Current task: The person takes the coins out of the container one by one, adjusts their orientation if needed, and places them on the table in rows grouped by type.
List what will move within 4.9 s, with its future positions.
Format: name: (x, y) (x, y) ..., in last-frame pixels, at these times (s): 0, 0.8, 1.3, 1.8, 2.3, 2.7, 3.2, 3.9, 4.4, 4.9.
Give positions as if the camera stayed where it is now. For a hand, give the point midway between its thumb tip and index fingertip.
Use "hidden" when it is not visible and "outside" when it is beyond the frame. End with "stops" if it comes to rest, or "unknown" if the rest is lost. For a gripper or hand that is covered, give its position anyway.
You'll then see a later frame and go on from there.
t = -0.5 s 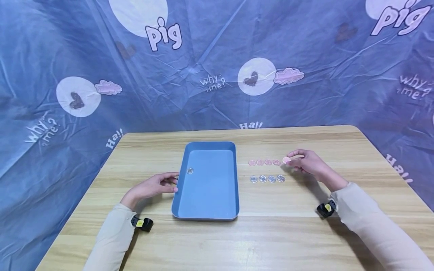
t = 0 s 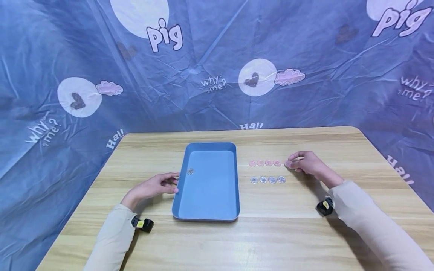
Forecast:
right hand: (294, 164) (292, 166) (291, 164) (295, 163) (290, 152) (278, 143) (232, 133) (203, 140) (193, 152) (192, 160)

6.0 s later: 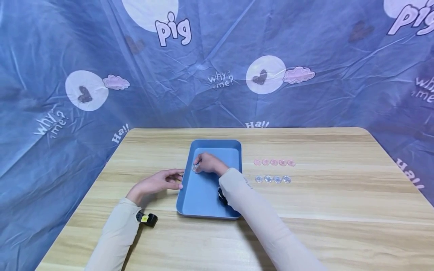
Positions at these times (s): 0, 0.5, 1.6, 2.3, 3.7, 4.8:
silver coin: (195, 168) (194, 168) (195, 168) (193, 157) (251, 152) (294, 166)
right hand: (198, 170) (198, 172) (197, 167) (195, 157) (256, 153) (299, 168)

